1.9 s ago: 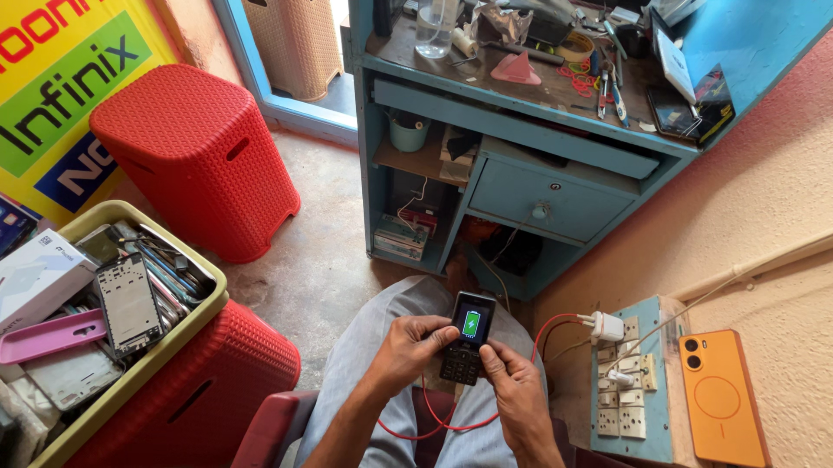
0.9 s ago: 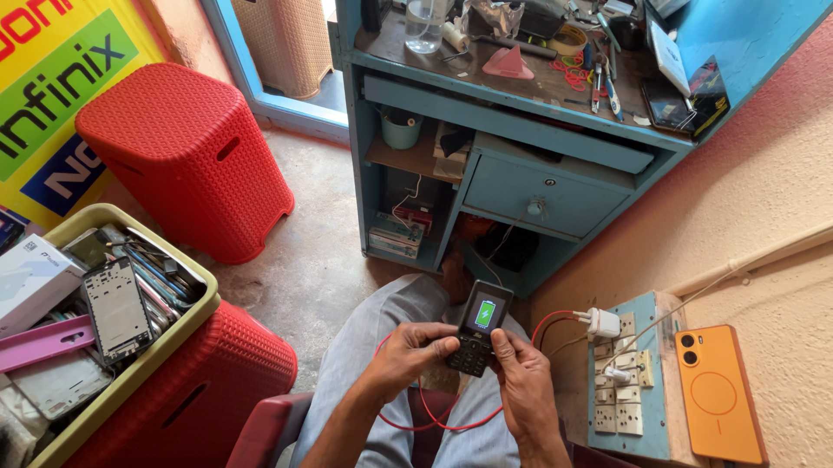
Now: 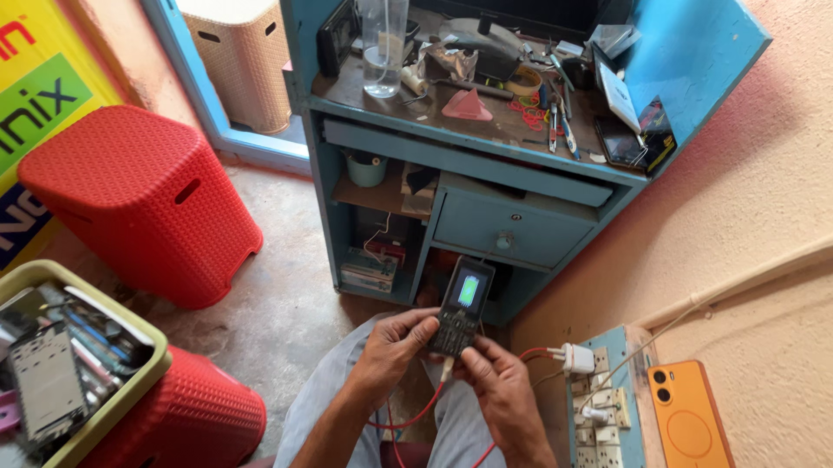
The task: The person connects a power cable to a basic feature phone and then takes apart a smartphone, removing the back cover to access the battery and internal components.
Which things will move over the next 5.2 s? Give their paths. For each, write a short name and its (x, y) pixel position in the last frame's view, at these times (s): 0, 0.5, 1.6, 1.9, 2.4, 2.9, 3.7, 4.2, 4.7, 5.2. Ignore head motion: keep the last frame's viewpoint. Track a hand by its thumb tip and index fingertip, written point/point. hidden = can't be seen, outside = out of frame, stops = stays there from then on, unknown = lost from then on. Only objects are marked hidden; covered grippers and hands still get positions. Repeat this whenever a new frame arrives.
black keypad feature phone: (461, 307) (515, 151) (513, 125) stops
red charging cable: (404, 424) (440, 267) (433, 248) stops
black Eurostar tablet with exposed back: (498, 189) (498, 189) (498, 189) (502, 186) (493, 189) (496, 194) (497, 332) (476, 449) outside (462, 456)
left hand: (432, 319)/(447, 311) (373, 301)/(381, 297) (388, 311)/(394, 310) (390, 309)/(394, 308) (390, 308)/(395, 308) (390, 311)/(395, 309) (395, 308)/(401, 301) outside/(444, 372) outside/(472, 392) outside/(438, 375)
right hand: (469, 352)/(454, 335) (529, 183)/(520, 184) (528, 211)/(525, 208) (526, 198)/(522, 204) (515, 207)/(514, 213) (513, 219)/(510, 221) (551, 361)/(537, 346) (502, 399)/(495, 411) (489, 413)/(475, 395) (490, 429)/(479, 412)

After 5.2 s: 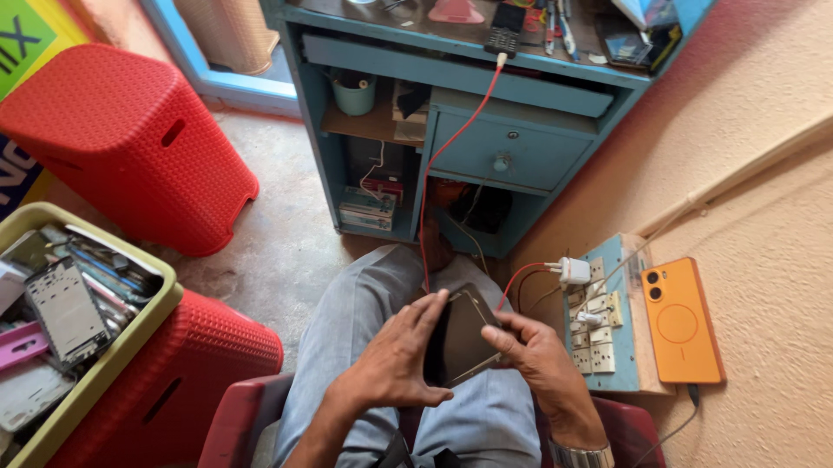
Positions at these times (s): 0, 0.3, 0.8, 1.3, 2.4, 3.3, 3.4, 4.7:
black Eurostar tablet with exposed back: (462, 341) (465, 327) (409, 339) (403, 347) (427, 350) (425, 345) (425, 345) (423, 337)
left hand: (448, 398)/(438, 287) (445, 365)/(403, 265) (370, 292)/(389, 286) (382, 325)/(401, 277) (445, 345)/(417, 282) (444, 356)/(409, 279) (443, 357)/(409, 280) (449, 363)/(390, 267)
right hand: (489, 332)/(479, 321) (511, 330)/(497, 322) (413, 397)/(430, 365) (413, 428)/(420, 373) (459, 330)/(455, 333) (459, 338)/(452, 339) (459, 338)/(453, 341) (466, 339)/(456, 336)

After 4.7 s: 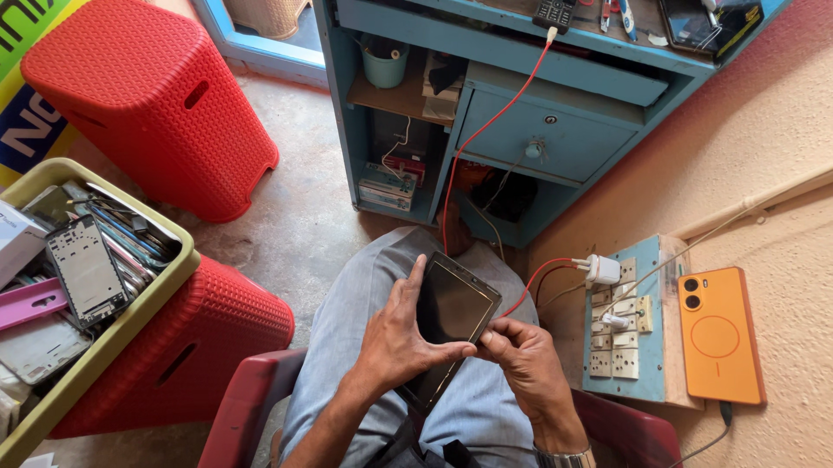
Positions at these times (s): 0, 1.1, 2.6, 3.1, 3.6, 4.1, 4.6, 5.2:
black Eurostar tablet with exposed back: (445, 328) (447, 330) (441, 333) (458, 314) (456, 310) (449, 312) (409, 312) (396, 306)
left hand: (473, 357)/(415, 253) (473, 359)/(416, 255) (468, 341)/(403, 260) (429, 308)/(435, 272) (441, 310)/(438, 278) (437, 297)/(437, 279) (387, 281)/(445, 283) (370, 279)/(449, 283)
right hand: (489, 333)/(477, 328) (489, 337)/(478, 332) (492, 325)/(475, 323) (482, 330)/(489, 290) (478, 325)/(487, 286) (472, 326)/(477, 297) (432, 352)/(438, 315) (463, 337)/(458, 319)

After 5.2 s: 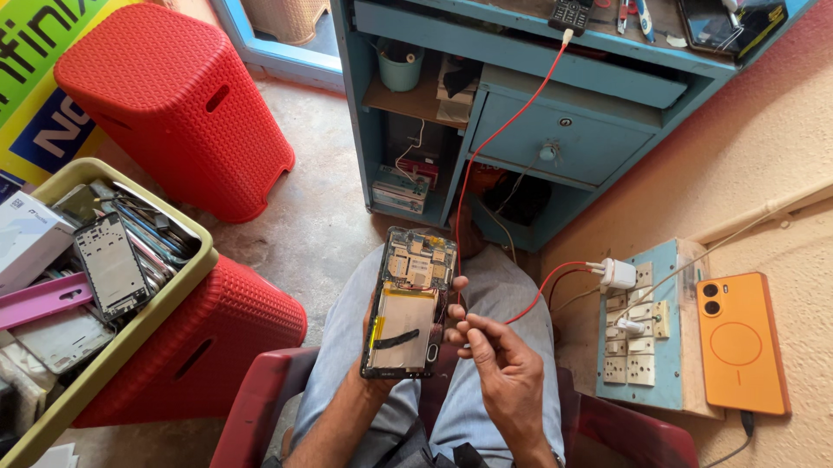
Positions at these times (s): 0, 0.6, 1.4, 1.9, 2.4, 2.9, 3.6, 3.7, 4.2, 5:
black Eurostar tablet with exposed back: (407, 303) (407, 305) (408, 305) (408, 306) (410, 309) (410, 310) (425, 322) stops
left hand: (383, 275)/(460, 281) (376, 288)/(462, 283) (377, 287)/(464, 283) (376, 288)/(464, 285) (380, 304)/(468, 289) (382, 298)/(469, 290) (396, 287)/(472, 289) (399, 285)/(470, 290) (402, 288)/(471, 314) (401, 286)/(471, 304)
right hand: (473, 335)/(468, 317) (485, 330)/(482, 314) (483, 331)/(480, 314) (482, 332)/(477, 315) (482, 332)/(476, 316) (483, 332)/(478, 316) (481, 270)/(470, 263) (484, 271)/(470, 268) (485, 275)/(478, 283) (483, 273)/(470, 276)

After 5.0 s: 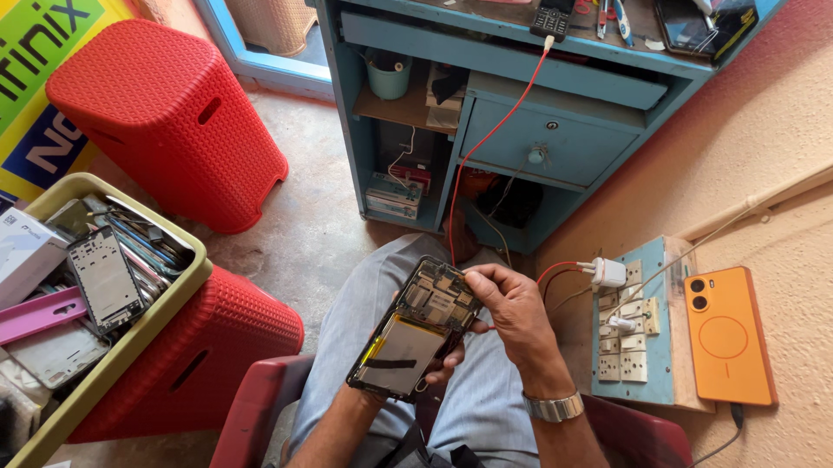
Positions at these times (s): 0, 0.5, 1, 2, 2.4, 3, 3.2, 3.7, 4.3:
black Eurostar tablet with exposed back: (415, 328) (416, 328) (418, 326) (448, 312) (437, 298) (431, 284) stops
left hand: (393, 290)/(463, 305) (395, 293)/(474, 322) (402, 289)/(465, 305) (429, 315)/(444, 297) (422, 306)/(433, 288) (397, 281)/(426, 273) (391, 279)/(423, 272) (417, 293)/(426, 279) (418, 293)/(429, 279)
right hand: (474, 274)/(461, 278) (469, 273)/(459, 279) (473, 272)/(462, 273) (501, 307)/(470, 318) (488, 366)/(474, 357) (464, 356)/(464, 338) (456, 354)/(457, 340) (452, 354)/(452, 346) (468, 352)/(464, 340)

